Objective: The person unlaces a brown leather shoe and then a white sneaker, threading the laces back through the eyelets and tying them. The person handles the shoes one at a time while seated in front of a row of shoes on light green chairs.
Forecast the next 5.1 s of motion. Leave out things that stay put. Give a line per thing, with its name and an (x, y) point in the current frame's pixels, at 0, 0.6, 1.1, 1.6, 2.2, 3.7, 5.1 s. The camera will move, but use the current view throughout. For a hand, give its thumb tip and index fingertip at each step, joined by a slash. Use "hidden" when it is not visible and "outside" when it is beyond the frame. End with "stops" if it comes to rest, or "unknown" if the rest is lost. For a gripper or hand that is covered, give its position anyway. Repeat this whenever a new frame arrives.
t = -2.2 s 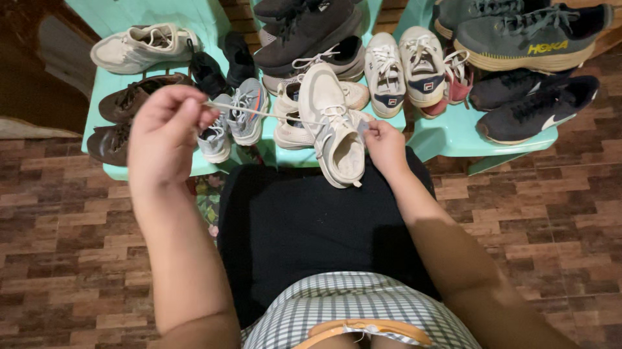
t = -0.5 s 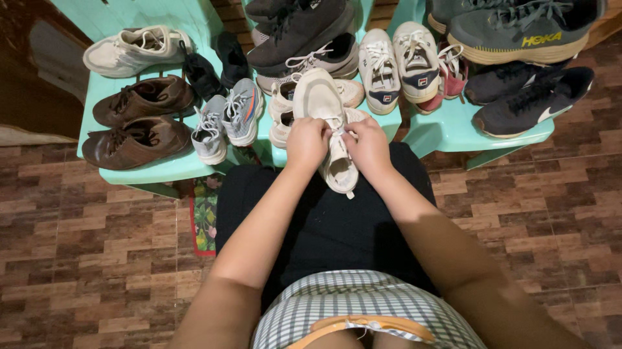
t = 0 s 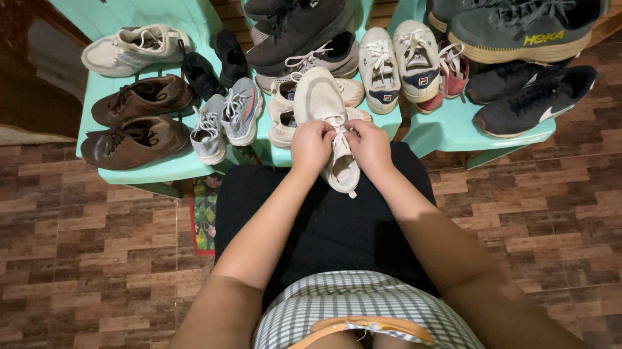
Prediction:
white shoelace: (337, 127) (335, 129) (336, 130) (376, 108) (342, 130) (356, 126) (341, 117)
left hand: (333, 133)/(330, 133) (338, 138)/(325, 138) (338, 139)/(330, 136) (340, 153)/(310, 122) (323, 154)/(309, 128) (363, 134)/(359, 130) (362, 135)/(360, 135)
right hand: (345, 134)/(347, 126) (346, 137)/(345, 131) (344, 135)/(345, 130) (536, 44)/(513, 49) (353, 145)/(367, 133) (367, 137)/(363, 138) (371, 138)/(365, 138)

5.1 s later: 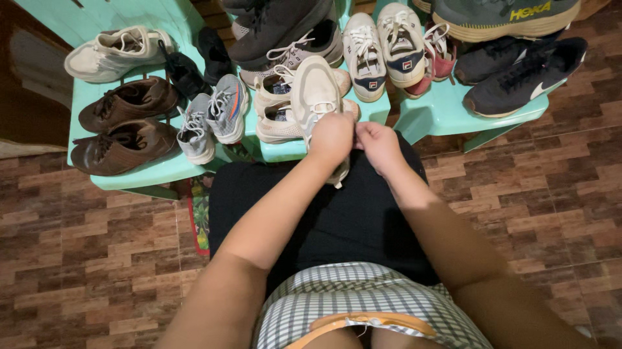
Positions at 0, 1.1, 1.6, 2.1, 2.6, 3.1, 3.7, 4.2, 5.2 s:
off-white sneaker: (320, 114) (322, 113) (332, 98) (345, 92) (340, 101) (320, 100) (311, 99) (338, 111) (321, 107)
white shoelace: (325, 110) (343, 128) (337, 109) (347, 102) (335, 110) (355, 111) (347, 110) (343, 117) (337, 129)
left hand: (347, 126)/(345, 126) (341, 160)/(332, 120) (316, 144)/(303, 113) (323, 140)/(318, 118) (313, 136)/(312, 136) (297, 136)/(296, 137) (297, 134)/(291, 138) (310, 143)/(300, 136) (327, 131)/(333, 104)
right hand: (357, 129)/(351, 129) (362, 125)/(362, 124) (379, 113)/(377, 112) (398, 111)/(395, 111) (381, 117)/(386, 128) (508, 83)/(509, 107) (409, 163)/(416, 165) (350, 134)/(354, 129) (340, 122)/(334, 120)

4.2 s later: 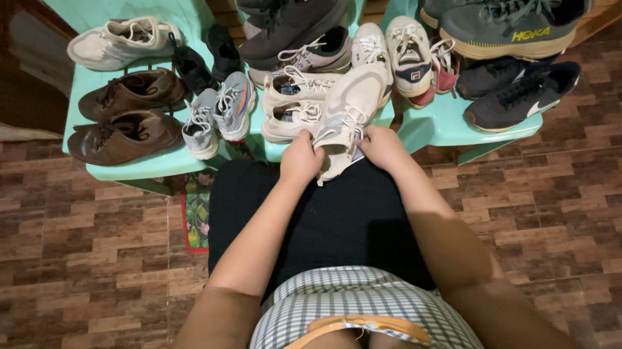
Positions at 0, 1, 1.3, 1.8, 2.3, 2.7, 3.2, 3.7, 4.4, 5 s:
off-white sneaker: (348, 118) (333, 112) (332, 114) (321, 109) (317, 112) (322, 110) (325, 111) (324, 112) (325, 121) (333, 125)
white shoelace: (352, 124) (346, 136) (348, 135) (338, 140) (339, 136) (334, 125) (331, 132) (333, 136) (332, 117) (346, 106)
left hand: (319, 147)/(309, 140) (338, 137)/(346, 110) (335, 142)/(338, 122) (347, 152)/(348, 116) (340, 132)/(336, 124) (317, 123)/(318, 115) (328, 140)/(322, 136) (328, 138)/(322, 141) (301, 119)/(296, 126) (347, 94)/(333, 95)
right hand: (358, 141)/(361, 136) (350, 129)/(343, 127) (354, 132)/(352, 134) (342, 134)/(342, 133) (345, 128)/(340, 132) (353, 133)/(347, 136) (343, 140)/(339, 141) (351, 153)/(351, 155) (368, 114)/(363, 119) (375, 65)/(378, 64)

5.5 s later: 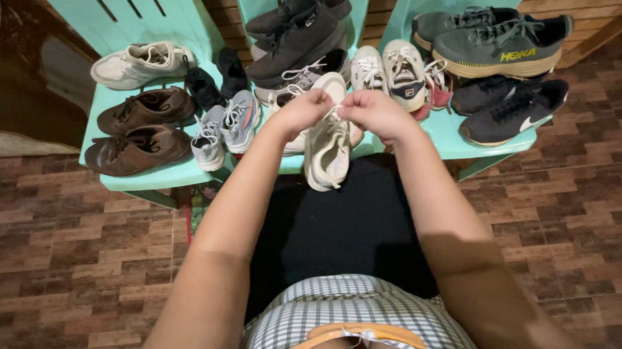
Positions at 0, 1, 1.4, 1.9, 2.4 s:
left hand: (333, 107)/(332, 109) (313, 112)/(320, 106) (312, 145)/(312, 138) (309, 130)/(307, 131) (313, 110)/(320, 113)
right hand: (341, 113)/(341, 116) (368, 116)/(365, 107) (355, 149)/(356, 124) (346, 144)/(351, 143) (372, 122)/(360, 123)

